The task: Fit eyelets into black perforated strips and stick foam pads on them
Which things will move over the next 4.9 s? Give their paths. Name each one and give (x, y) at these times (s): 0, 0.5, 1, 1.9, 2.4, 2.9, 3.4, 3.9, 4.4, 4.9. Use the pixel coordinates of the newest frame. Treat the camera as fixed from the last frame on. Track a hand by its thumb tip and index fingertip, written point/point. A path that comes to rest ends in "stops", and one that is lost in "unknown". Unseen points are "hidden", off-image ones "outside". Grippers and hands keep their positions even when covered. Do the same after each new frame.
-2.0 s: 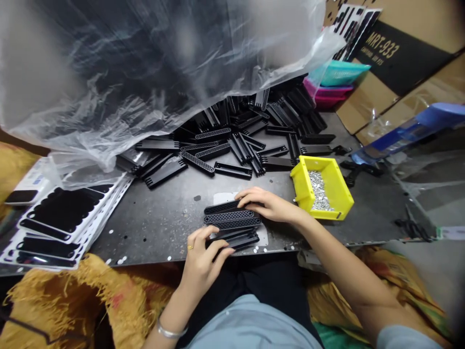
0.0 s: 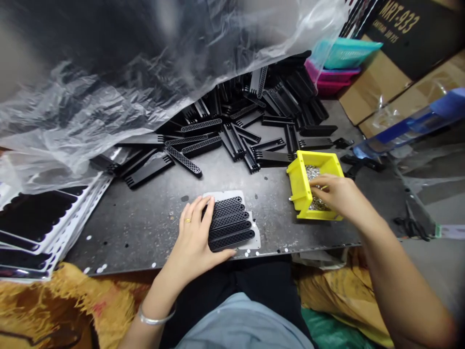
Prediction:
black perforated strip: (230, 229) (220, 234) stops
pinch of silver eyelets: (314, 186) (275, 199) (226, 216) (225, 220) (227, 218) stops
left hand: (231, 248)/(216, 198) (229, 244)/(216, 207) (213, 220)/(224, 218) (194, 213)/(195, 211) (192, 226)/(198, 212) (216, 227)/(222, 224) (195, 223)/(200, 221) (203, 230)/(212, 223) (196, 235)/(205, 229) (192, 240)/(202, 232)
right hand: (310, 188)/(303, 189) (222, 224)/(208, 218) (236, 213)/(230, 211) (230, 213)/(229, 212) (248, 219)/(242, 209) (244, 218)/(244, 215) (248, 214)/(247, 214) (253, 230)/(244, 221) (248, 229)/(245, 223) (240, 220)/(236, 216)

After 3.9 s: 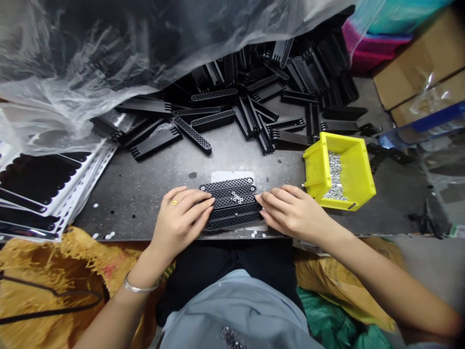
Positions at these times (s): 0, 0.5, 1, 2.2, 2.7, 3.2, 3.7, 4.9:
left hand: (211, 207)/(221, 201) (203, 211)/(213, 207) (199, 216)/(210, 209) (220, 220)/(228, 215) (210, 229)/(215, 221) (212, 226)/(209, 203) (214, 226)/(211, 204) (214, 227)/(191, 196)
right hand: (263, 211)/(254, 202) (258, 210)/(255, 204) (251, 201)/(247, 196) (266, 217)/(258, 207) (249, 208)/(249, 205) (268, 224)/(262, 218) (268, 226)/(261, 220) (213, 224)/(215, 223)

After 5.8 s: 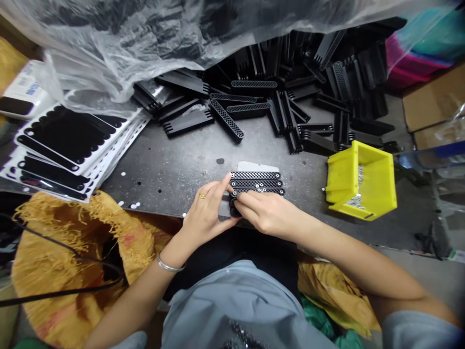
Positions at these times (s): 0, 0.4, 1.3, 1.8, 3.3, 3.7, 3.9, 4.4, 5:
sheet of black foam pads: (69, 136) (69, 136) (69, 136) (69, 136) (87, 137) (88, 152) (90, 160) (145, 208) (155, 219)
sheet of black foam pads: hidden hidden hidden hidden hidden hidden hidden (87, 138) (106, 205)
left hand: (238, 213)/(229, 175) (239, 214)/(229, 175) (237, 213)/(231, 175) (237, 211)/(231, 175) (107, 149)/(113, 144) (114, 174)/(120, 180) (112, 199)/(117, 201) (185, 250)/(187, 238) (123, 230)/(125, 220)
right hand: (240, 210)/(241, 210) (237, 221)/(234, 206) (265, 186)/(260, 189) (240, 227)/(234, 212) unknown

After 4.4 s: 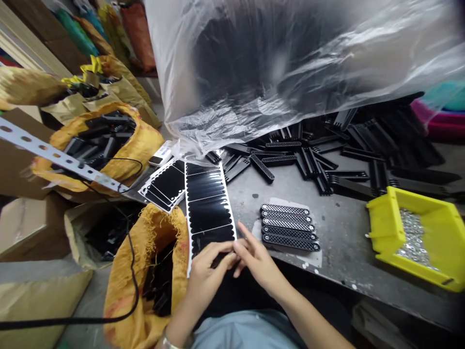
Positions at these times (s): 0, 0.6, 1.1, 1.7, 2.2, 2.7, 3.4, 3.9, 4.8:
sheet of black foam pads: (209, 213) (211, 224) (254, 259) (221, 259) (256, 277) (262, 278) (248, 261) (251, 267) (266, 275)
sheet of black foam pads: (200, 173) (191, 208) (216, 190) stops
black foam pad: hidden hidden hidden hidden hidden hidden (339, 264) (370, 272) (271, 237)
left hand: (226, 253)/(228, 245) (192, 228)/(188, 226) (197, 216)/(195, 226) (212, 222)/(208, 218) (269, 256)/(286, 281) (308, 277)/(307, 264) (331, 269)/(349, 269) (337, 268)/(356, 266) (263, 232)/(263, 238)
right hand: (236, 244)/(235, 224) (228, 239)/(234, 210) (311, 302)/(296, 283) (287, 270)/(284, 273) (311, 278)/(307, 242) (322, 277)/(319, 268) (350, 280)/(346, 258) (382, 271)/(371, 263) (274, 240)/(270, 234)

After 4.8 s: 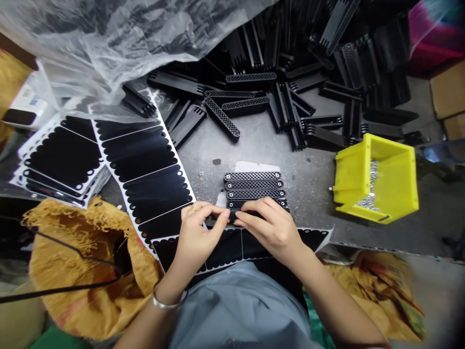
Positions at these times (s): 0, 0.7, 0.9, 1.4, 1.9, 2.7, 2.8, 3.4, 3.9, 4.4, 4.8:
sheet of black foam pads: (232, 247) (232, 247) (232, 247) (224, 241) (230, 245) (230, 245) (230, 245) (221, 243) (231, 246) stops
black foam pad: (236, 215) (254, 211) stops
black foam pad: hidden hidden hidden (317, 234) (245, 204) (251, 203) stops
black foam pad: hidden hidden hidden hidden hidden hidden hidden (289, 235) (254, 202) (234, 194) (251, 193)
left hand: (226, 212)/(227, 218) (226, 211)/(224, 217) (271, 237)/(282, 235) (309, 236)/(322, 224) (232, 209)/(236, 207) (227, 201)/(223, 207) (226, 200)/(223, 207) (274, 246)/(290, 241) (242, 214)/(248, 211) (228, 192)/(227, 196) (230, 191)/(225, 198)
right hand: (239, 222)/(233, 216) (295, 217)/(290, 211) (321, 234)/(317, 217) (325, 252)/(329, 243) (267, 219)/(255, 205) (281, 205)/(276, 203) (279, 205)/(274, 204) (296, 240)/(290, 226) (273, 211)/(263, 197) (236, 199)/(232, 200) (280, 192)/(274, 191)

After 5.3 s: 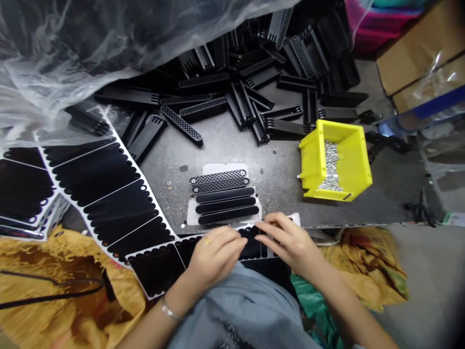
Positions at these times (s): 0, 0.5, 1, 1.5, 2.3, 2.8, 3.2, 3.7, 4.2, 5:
sheet of black foam pads: (190, 254) (196, 251) (200, 250) (219, 250) (219, 250) (237, 246) (202, 249) (220, 248) stops
black foam pad: hidden hidden (259, 239) (207, 193) (220, 188) (215, 189) stops
black foam pad: hidden hidden hidden hidden hidden hidden (261, 239) (206, 180) (196, 183) (221, 177)
left hand: (234, 240)/(241, 238) (243, 243)/(255, 235) (254, 240)/(261, 243) (194, 204)/(197, 201) (193, 189)/(193, 197) (226, 234)/(235, 228) (246, 238)/(253, 245) (186, 184)/(192, 179) (188, 180)/(194, 184) (222, 206)/(210, 168)
right hand: (262, 233)/(254, 222) (268, 245)/(264, 236) (269, 253)/(262, 243) (212, 202)/(207, 199) (238, 185)/(233, 184) (265, 227)/(256, 217) (269, 254)/(260, 250) (216, 187)/(204, 179) (195, 187)/(192, 187) (270, 171)/(259, 161)

